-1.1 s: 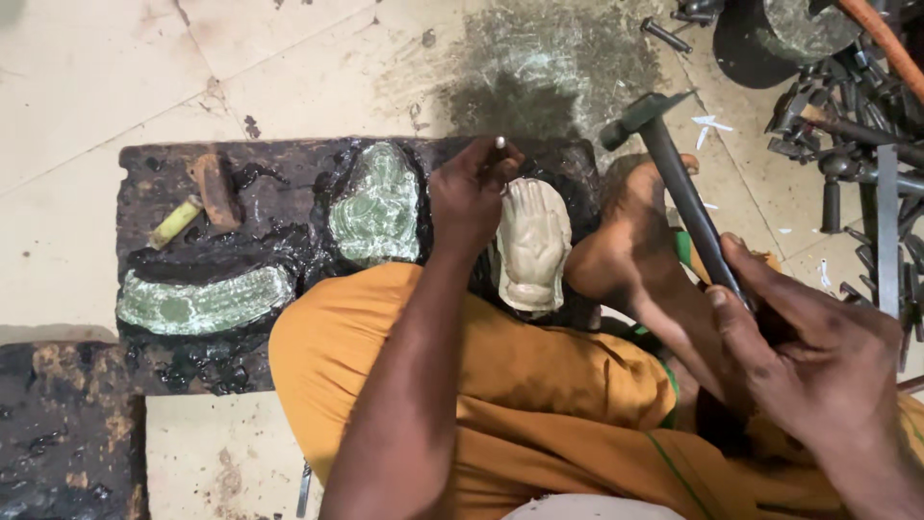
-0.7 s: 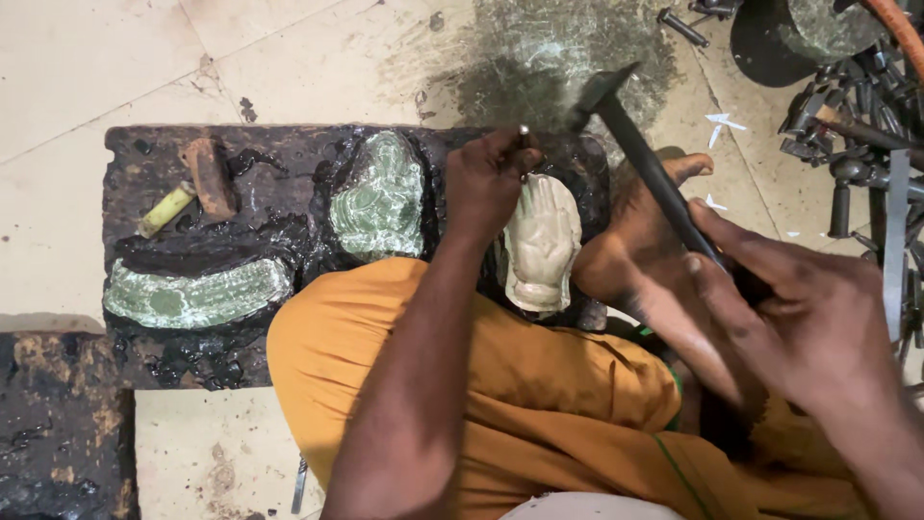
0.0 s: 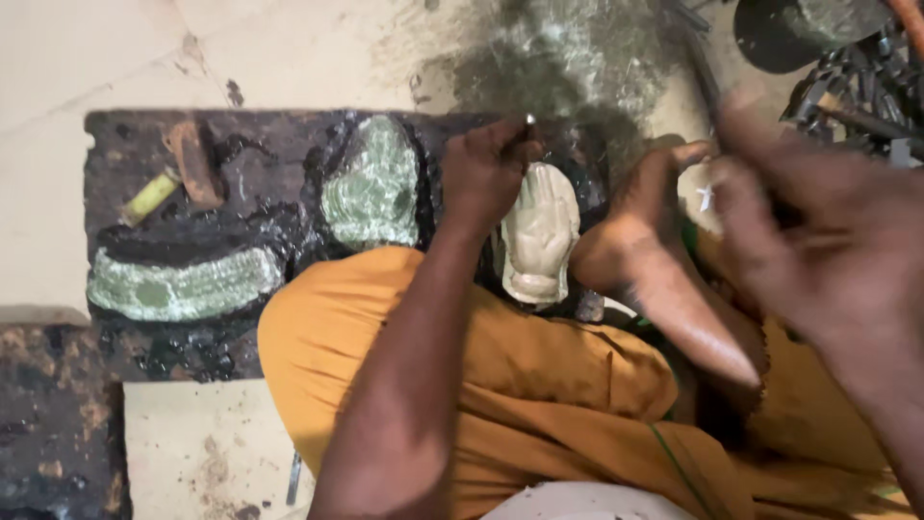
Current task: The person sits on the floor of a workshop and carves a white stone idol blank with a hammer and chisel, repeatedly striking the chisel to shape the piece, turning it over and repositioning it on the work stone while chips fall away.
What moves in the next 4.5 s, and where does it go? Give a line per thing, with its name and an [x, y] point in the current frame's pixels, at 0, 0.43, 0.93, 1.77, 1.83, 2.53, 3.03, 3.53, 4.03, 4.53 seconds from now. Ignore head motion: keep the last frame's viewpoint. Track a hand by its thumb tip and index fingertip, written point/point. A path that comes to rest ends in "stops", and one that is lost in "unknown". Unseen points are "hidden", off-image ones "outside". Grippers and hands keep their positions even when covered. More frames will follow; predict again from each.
black-handled hammer: [710, 90] [626, 160] [609, 181] [612, 197] [623, 190] [609, 210] [733, 197] [663, 195] [576, 165] [560, 167]
thin steel chisel: [528, 146] [527, 152] [526, 167] [528, 177] [529, 175] [528, 184] [422, 149] [492, 159] [490, 165] [499, 173]
left hand: [537, 144]/[528, 126] [535, 151]/[533, 137] [534, 162]/[529, 146] [533, 176]/[532, 156] [535, 175]/[531, 155] [533, 180]/[531, 164] [453, 141]/[459, 147] [502, 152]/[508, 153] [504, 162]/[506, 157] [505, 168]/[511, 158]
right hand: [692, 201]/[696, 142] [676, 246]/[675, 193] [681, 267]/[671, 206] [660, 298]/[656, 235] [666, 289]/[670, 224] [668, 300]/[672, 257] [751, 295]/[777, 243] [699, 294]/[712, 228] [654, 280]/[613, 201] [667, 272]/[599, 184]

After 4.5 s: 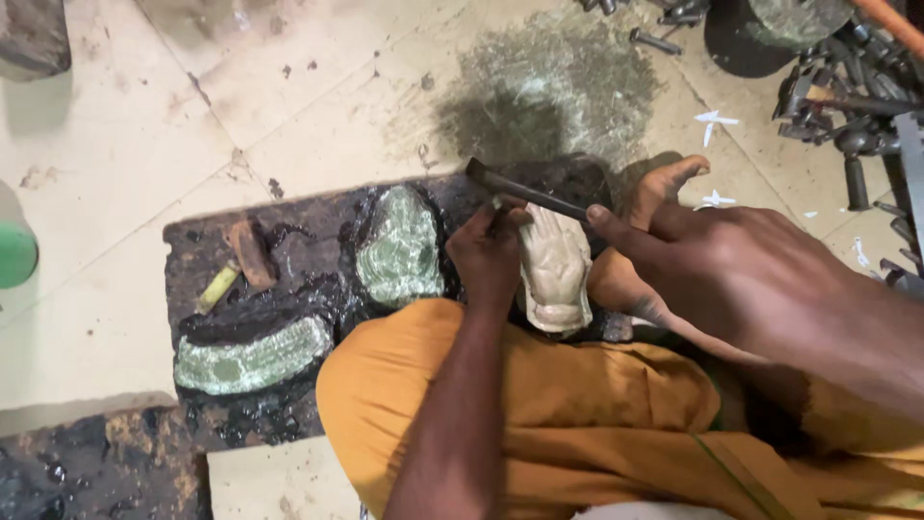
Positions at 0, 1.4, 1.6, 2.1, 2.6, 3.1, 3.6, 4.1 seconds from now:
black-handled hammer: [556, 205] [619, 197] [611, 192] [560, 162] [578, 217] [625, 181] [633, 191] [611, 220]
thin steel chisel: [508, 215] [500, 213] [504, 209] [508, 209] [514, 216] [526, 216] [527, 217] [526, 224]
left hand: [513, 210]/[517, 201] [506, 206]/[508, 203] [510, 204]/[511, 200] [514, 207]/[513, 201] [517, 212]/[515, 202] [524, 215]/[523, 198] [524, 220]/[523, 204] [527, 226]/[526, 211]
right hand: [673, 283]/[593, 214] [686, 285]/[666, 216] [681, 288]/[666, 215] [661, 262]/[639, 196] [675, 294]/[638, 237] [689, 273]/[674, 226] [690, 275]/[680, 223] [681, 304]/[672, 257]

